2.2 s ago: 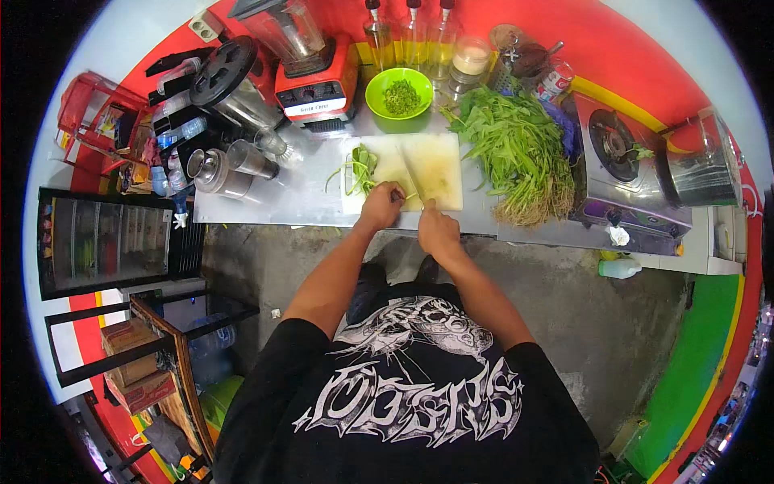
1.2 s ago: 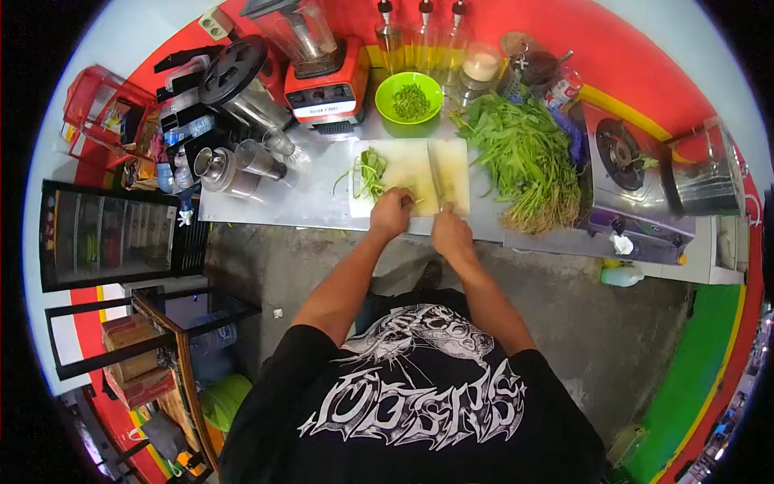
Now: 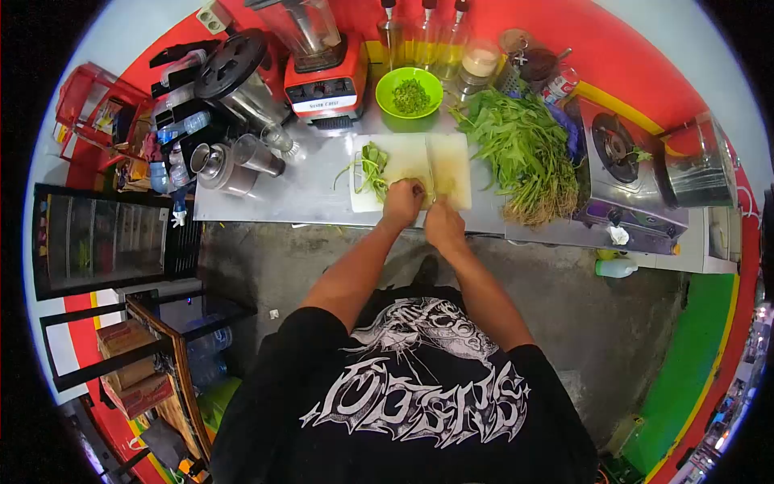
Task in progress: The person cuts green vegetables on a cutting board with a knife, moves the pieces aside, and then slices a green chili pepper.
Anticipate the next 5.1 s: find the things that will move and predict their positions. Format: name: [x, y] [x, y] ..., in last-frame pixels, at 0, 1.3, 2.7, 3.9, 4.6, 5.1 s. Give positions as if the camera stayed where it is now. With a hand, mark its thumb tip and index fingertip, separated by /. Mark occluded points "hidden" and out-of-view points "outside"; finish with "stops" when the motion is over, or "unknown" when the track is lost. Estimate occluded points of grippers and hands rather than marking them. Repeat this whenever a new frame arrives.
thin green vegetable stem: [424, 194] [422, 200] [423, 195] [416, 196] [408, 196] [406, 195]
left hand: [421, 191]/[421, 188] [421, 191]/[417, 187] [416, 190]/[417, 188] [414, 195]/[415, 192] [409, 194]/[411, 190] [405, 194]/[410, 190]

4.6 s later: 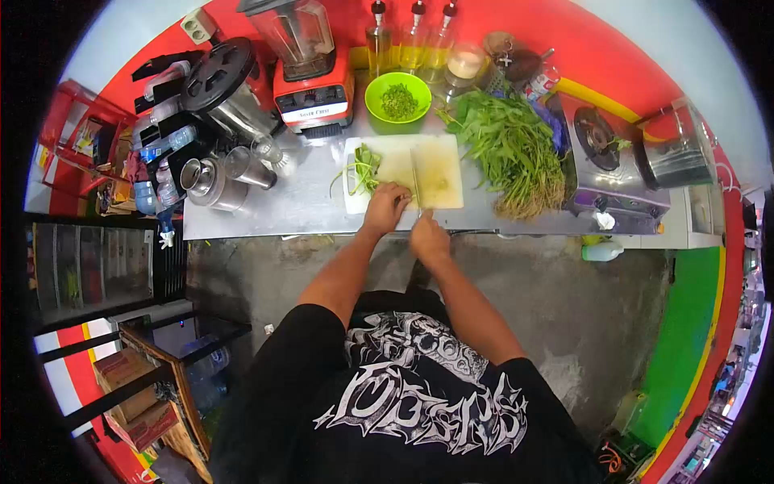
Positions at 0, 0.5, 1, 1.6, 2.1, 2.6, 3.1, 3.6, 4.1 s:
kitchen knife: [417, 189] [416, 181] [413, 182] [412, 181] [410, 178] [410, 181] [408, 181] [408, 179] [432, 177]
right hand: [421, 224]/[430, 216] [421, 213]/[427, 203] [415, 218]/[422, 209] [414, 214]/[422, 207] [413, 212]/[419, 206] [410, 213]/[420, 209] [408, 214]/[417, 209] [413, 212]/[421, 206] [438, 205]/[444, 201]

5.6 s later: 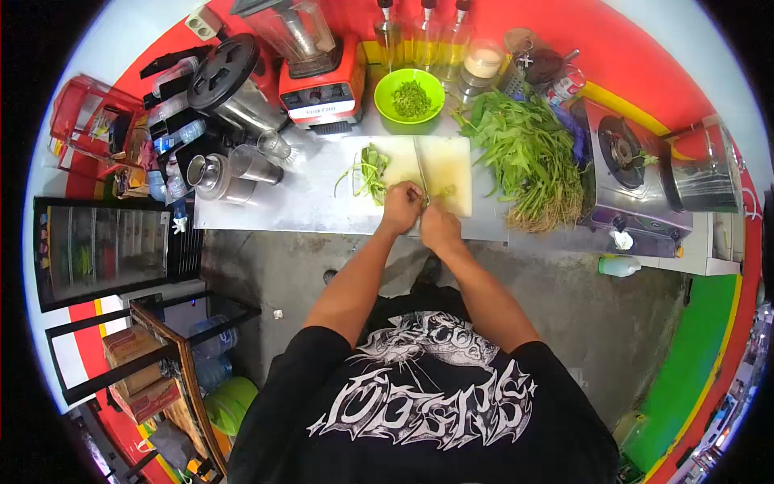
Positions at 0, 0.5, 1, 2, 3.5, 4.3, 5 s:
kitchen knife: [423, 178] [424, 183] [422, 184] [435, 187] [450, 185] [455, 184] [447, 192]
left hand: [419, 195]/[419, 193] [418, 196]/[413, 184] [417, 195]/[413, 184] [347, 200]/[344, 191] [321, 149]/[316, 150] [376, 188]/[373, 185] [408, 179]/[407, 174]
right hand: [430, 216]/[436, 203] [428, 217]/[434, 208] [429, 222]/[435, 213] [431, 219]/[443, 214] [457, 214]/[464, 209] [460, 213]/[468, 209] [454, 222]/[461, 217]

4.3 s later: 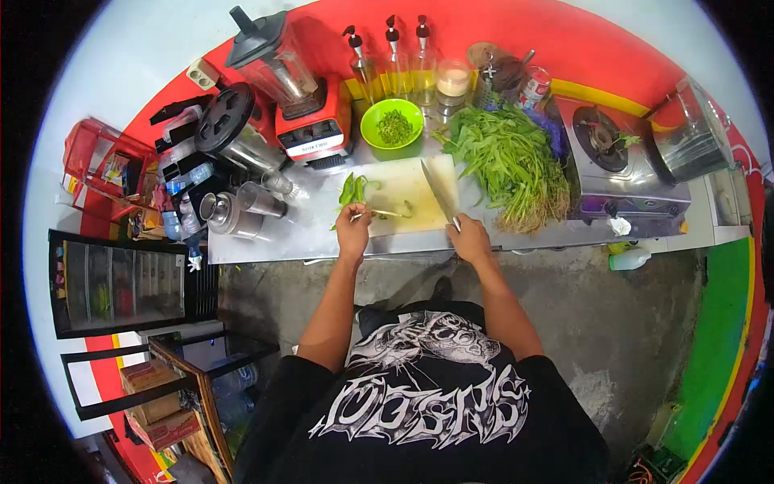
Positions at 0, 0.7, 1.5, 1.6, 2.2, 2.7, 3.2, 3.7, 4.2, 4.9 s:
kitchen knife: [441, 197] [435, 205] [424, 200] [426, 199] [428, 201] [427, 203] [425, 200] stops
small green chili pepper: [382, 213] [386, 204] [403, 213] [409, 213] stops
left hand: [369, 210]/[366, 207] [395, 197]/[394, 193] [403, 218]/[407, 209] [411, 219]/[417, 211] [415, 217]/[419, 213] [414, 217]/[420, 214] [414, 219]/[419, 214] [416, 216]/[416, 213] [413, 217]/[406, 215] [410, 218]/[414, 213]
right hand: [449, 223]/[457, 219] [445, 232]/[451, 227] [433, 226]/[440, 220] [433, 225]/[443, 217] [434, 226]/[444, 225] [442, 230]/[444, 228] [438, 228]/[442, 224] [434, 231]/[441, 225] stops

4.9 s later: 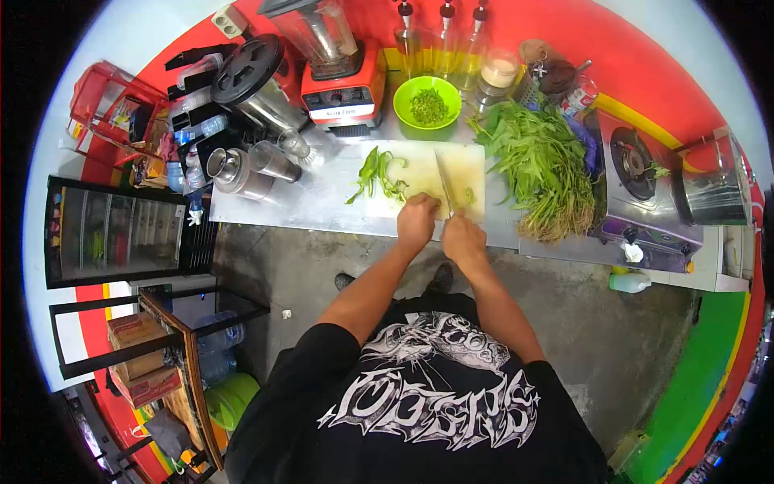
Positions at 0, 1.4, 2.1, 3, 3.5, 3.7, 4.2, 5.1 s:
kitchen knife: [445, 188] [442, 191] [440, 192] [463, 189] [449, 185] [445, 186] [458, 191] [450, 186]

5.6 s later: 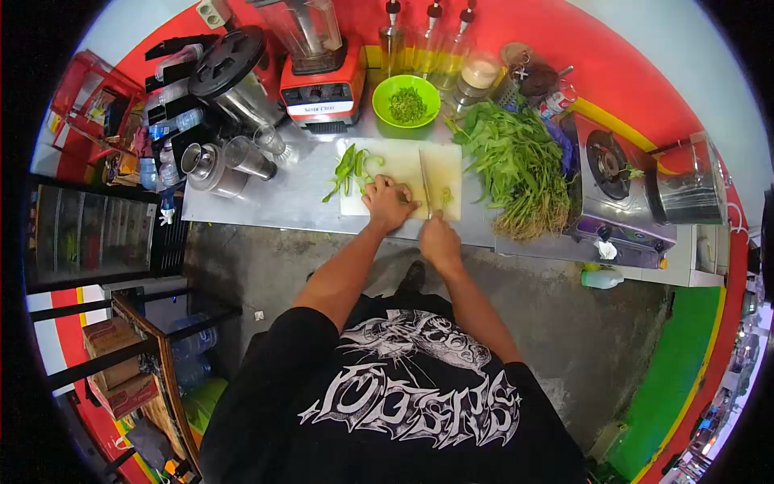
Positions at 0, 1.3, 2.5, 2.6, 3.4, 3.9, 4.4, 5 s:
kitchen knife: [426, 186] [424, 189] [419, 188] [417, 188] [415, 184] [413, 184] [410, 192] [407, 184]
left hand: [418, 202]/[407, 199] [409, 204]/[409, 201] [402, 205]/[410, 202] stops
right hand: [432, 219]/[437, 216] [427, 220]/[433, 217] [421, 221]/[431, 216] [419, 223]/[430, 219] [423, 225]/[427, 217] [417, 214]/[428, 214] stops

